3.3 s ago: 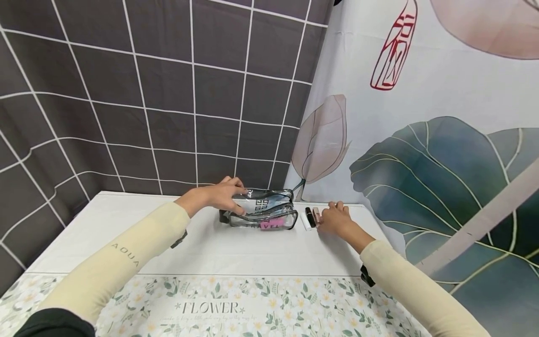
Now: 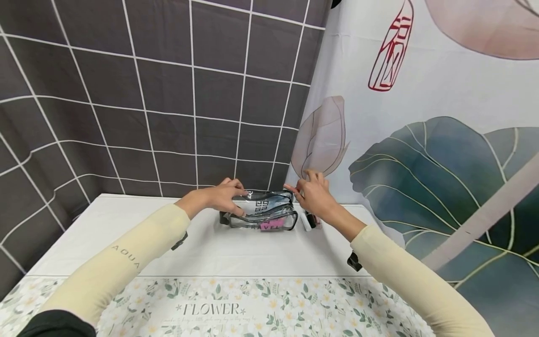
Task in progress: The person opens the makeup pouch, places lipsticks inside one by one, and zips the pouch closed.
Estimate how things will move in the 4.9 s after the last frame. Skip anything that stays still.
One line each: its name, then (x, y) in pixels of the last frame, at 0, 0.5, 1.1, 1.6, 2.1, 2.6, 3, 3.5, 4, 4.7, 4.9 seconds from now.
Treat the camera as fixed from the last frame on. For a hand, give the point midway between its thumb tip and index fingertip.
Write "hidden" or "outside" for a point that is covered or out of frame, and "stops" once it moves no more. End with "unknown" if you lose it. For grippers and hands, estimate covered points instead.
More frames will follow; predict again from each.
slim coral-red lipstick: (291, 189) (279, 192) (262, 197) (251, 226) stops
right hand: (299, 194) (288, 197) (270, 200) (270, 201) (288, 194) (307, 199) (313, 209) (322, 220) (325, 222) (328, 229) (330, 229)

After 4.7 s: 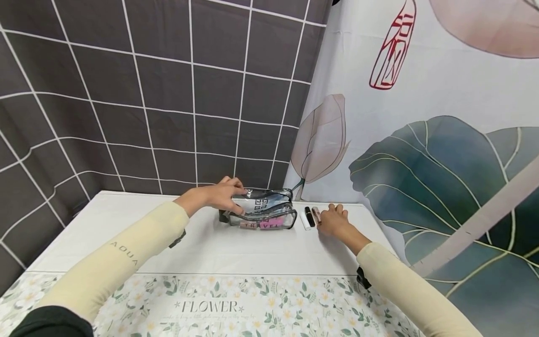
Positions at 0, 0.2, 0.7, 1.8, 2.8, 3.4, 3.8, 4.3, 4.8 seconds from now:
pale pink lip gloss with silver cap: (317, 214) (316, 215) (318, 213) (310, 195) (301, 189) (290, 185) (283, 189) (276, 193) (271, 198)
right hand: (327, 228) (330, 228) (334, 222) (325, 196) (313, 189) (305, 185) (297, 189) (290, 194) (284, 198)

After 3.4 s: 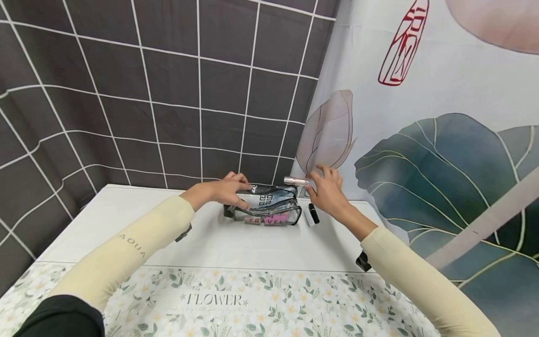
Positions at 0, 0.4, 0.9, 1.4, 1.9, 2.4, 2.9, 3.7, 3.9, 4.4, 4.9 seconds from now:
pale pink lip gloss with silver cap: (296, 182) (288, 186) (282, 190) (276, 195) hidden hidden hidden hidden hidden hidden hidden
right hand: (310, 182) (302, 186) (296, 191) (289, 194) (287, 194) (305, 188) (319, 205) (323, 220) (325, 220) (328, 221) (328, 224)

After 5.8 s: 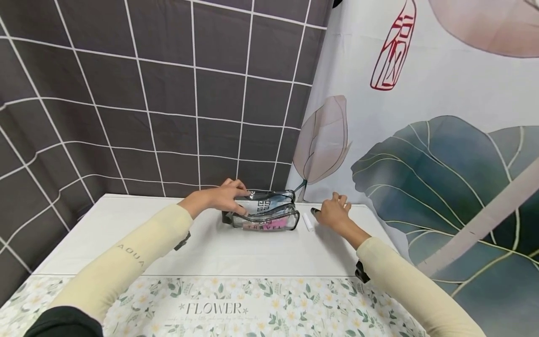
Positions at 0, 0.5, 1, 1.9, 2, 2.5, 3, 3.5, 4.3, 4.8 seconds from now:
black lipstick: (315, 212) (314, 207) (304, 193) (297, 183) (294, 184) (282, 190) (273, 201) hidden hidden hidden
right hand: (324, 217) (326, 211) (322, 198) (315, 187) (313, 187) (300, 194) (290, 202) (284, 204) (312, 198) (315, 223)

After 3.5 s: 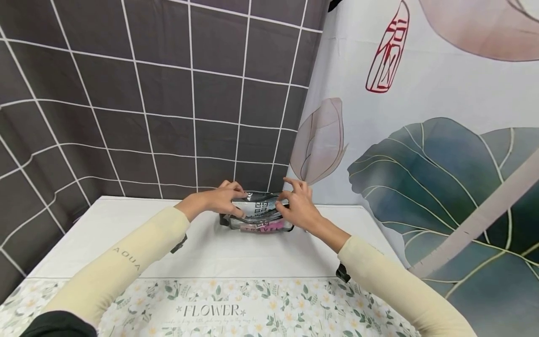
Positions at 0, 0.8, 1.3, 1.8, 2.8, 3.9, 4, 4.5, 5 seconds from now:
white lipstick tube: (305, 223) (305, 223) (305, 223) (305, 222) (305, 195) (266, 195) (264, 197) (261, 215) hidden
right hand: (281, 205) (309, 199) (312, 223) (313, 232) (316, 205) (276, 198) (274, 200) (278, 194) (298, 197)

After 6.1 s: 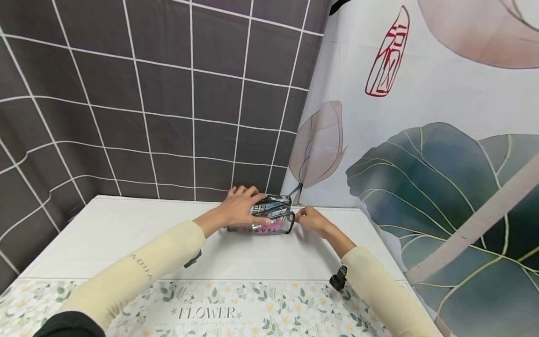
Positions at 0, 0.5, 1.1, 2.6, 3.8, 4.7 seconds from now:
left hand: (271, 209) (271, 210) (272, 211) (264, 207) (251, 207) (223, 210)
right hand: (301, 222) (303, 209) (292, 207) (279, 203) stops

